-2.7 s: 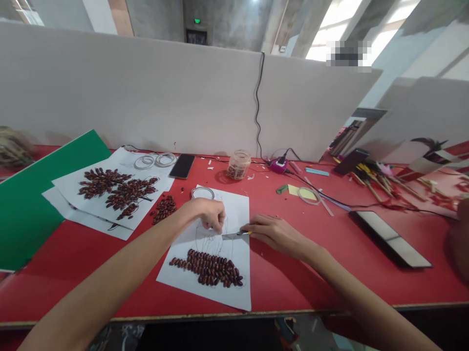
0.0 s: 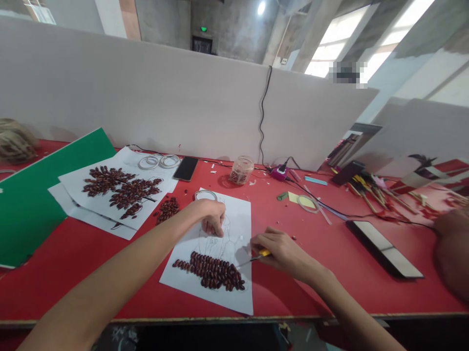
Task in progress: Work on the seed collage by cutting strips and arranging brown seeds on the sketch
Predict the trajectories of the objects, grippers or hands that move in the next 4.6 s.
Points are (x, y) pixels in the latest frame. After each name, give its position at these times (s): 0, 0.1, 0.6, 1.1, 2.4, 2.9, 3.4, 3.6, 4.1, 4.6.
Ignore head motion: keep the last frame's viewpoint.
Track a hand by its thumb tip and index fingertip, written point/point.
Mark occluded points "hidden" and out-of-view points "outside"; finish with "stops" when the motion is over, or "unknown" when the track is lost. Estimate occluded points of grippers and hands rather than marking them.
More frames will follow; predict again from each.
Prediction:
yellow utility knife: (264, 253) (280, 258) (299, 252) (307, 257) (346, 224) (342, 227) (308, 216) (296, 208) (281, 208) (267, 223)
left hand: (222, 243)/(216, 231) (222, 241)/(217, 231) (223, 226)/(223, 229) (228, 230)/(228, 234) (339, 322)/(334, 289) (309, 306)/(304, 295) (310, 303)/(296, 299) (311, 291)/(296, 284) (171, 212)/(177, 217) (232, 223)/(236, 212)
right hand: (254, 250)/(254, 251) (270, 255)/(270, 258) (299, 256)/(297, 260) (293, 262)/(291, 261) (326, 216)/(325, 223) (324, 219)/(320, 225) (298, 208)/(293, 213) (282, 199)/(281, 203) (275, 200)/(274, 205) (268, 224)/(268, 229)

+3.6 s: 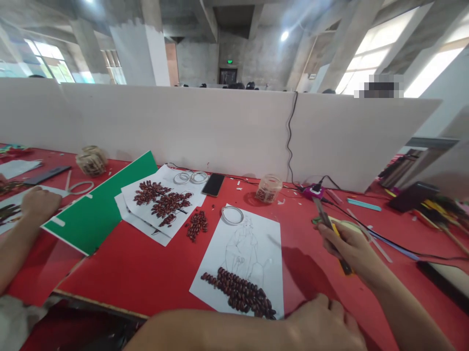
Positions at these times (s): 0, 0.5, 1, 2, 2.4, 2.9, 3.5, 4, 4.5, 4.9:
yellow utility knife: (333, 235) (314, 234) (299, 249) (297, 284) (298, 284) (297, 284) (294, 289) (296, 286) (302, 284) (301, 285)
left hand: (364, 347)/(342, 333) (199, 226)/(204, 231) (258, 244)/(263, 233) (266, 257)/(268, 236) (266, 258)/(268, 235) (263, 253)/(267, 235) (262, 252)/(267, 236) (262, 252)/(267, 235) (264, 253)/(268, 254) (265, 258)/(264, 265)
right hand: (315, 224)/(315, 228) (306, 223)/(306, 229) (300, 250)/(300, 256) (308, 289)/(290, 277) (306, 289)/(291, 275) (305, 289)/(292, 279) (302, 294)/(290, 284) (302, 285)/(292, 285) (309, 283)/(295, 282) (307, 283)/(295, 286)

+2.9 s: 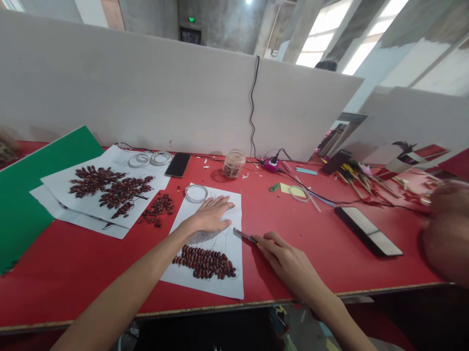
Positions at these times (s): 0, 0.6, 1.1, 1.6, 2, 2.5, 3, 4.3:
left hand: (230, 223)/(234, 207) (229, 222)/(234, 207) (229, 222)/(234, 206) (230, 223)/(234, 223) (232, 227)/(231, 234) stops
right hand: (263, 245)/(253, 239) (261, 250)/(252, 244) (261, 243)/(254, 244) (266, 240)/(256, 241) (265, 240)/(256, 245) (263, 243)/(261, 252) (264, 243)/(260, 250) (264, 243)/(257, 246)

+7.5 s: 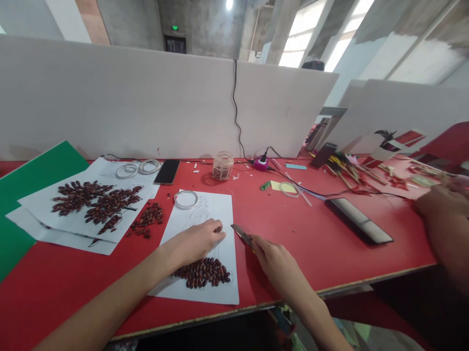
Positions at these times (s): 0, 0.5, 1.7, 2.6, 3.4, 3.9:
yellow utility knife: (251, 243) (252, 242) (249, 238) (249, 231) (253, 216) (260, 229)
left hand: (211, 240)/(224, 243) (220, 232)/(221, 226) (226, 255)/(228, 211) (228, 258)/(227, 211) (223, 233)/(224, 235) (223, 228)/(222, 235)
right hand: (257, 243)/(248, 245) (257, 240)/(248, 239) (256, 239)/(243, 234) (249, 226)/(254, 230) (258, 215)/(258, 218) (231, 259)/(222, 254)

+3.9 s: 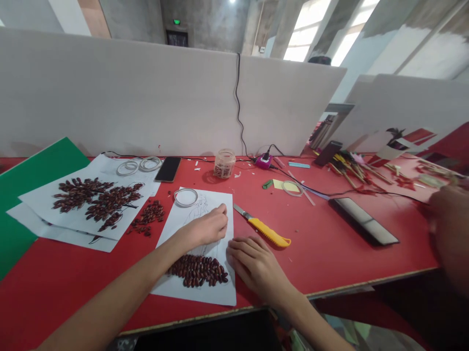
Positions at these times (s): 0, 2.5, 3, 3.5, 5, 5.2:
left hand: (224, 226)/(223, 233) (151, 280)/(169, 270) (209, 223)/(220, 217) (205, 219)/(216, 217) (197, 210)/(201, 199) (196, 210)/(202, 203)
right hand: (232, 258)/(223, 252) (227, 244)/(220, 238) (232, 250)/(225, 247) (230, 253)/(223, 239) unknown

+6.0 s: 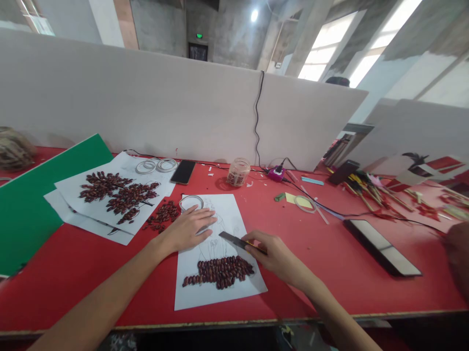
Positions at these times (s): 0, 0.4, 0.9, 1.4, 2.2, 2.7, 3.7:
yellow utility knife: (248, 245) (249, 247) (248, 248) (246, 254) (244, 252) (244, 255) (260, 225)
left hand: (211, 231)/(218, 221) (212, 232)/(219, 221) (213, 231)/(220, 221) (212, 231)/(219, 221) (213, 231)/(219, 221) (213, 231)/(219, 221) (217, 233)/(216, 237)
right hand: (247, 245)/(242, 245) (248, 246)/(243, 247) (246, 247)/(244, 252) (249, 255)/(238, 252) (252, 257)/(238, 254) (251, 262)/(236, 257) (250, 239)/(241, 234)

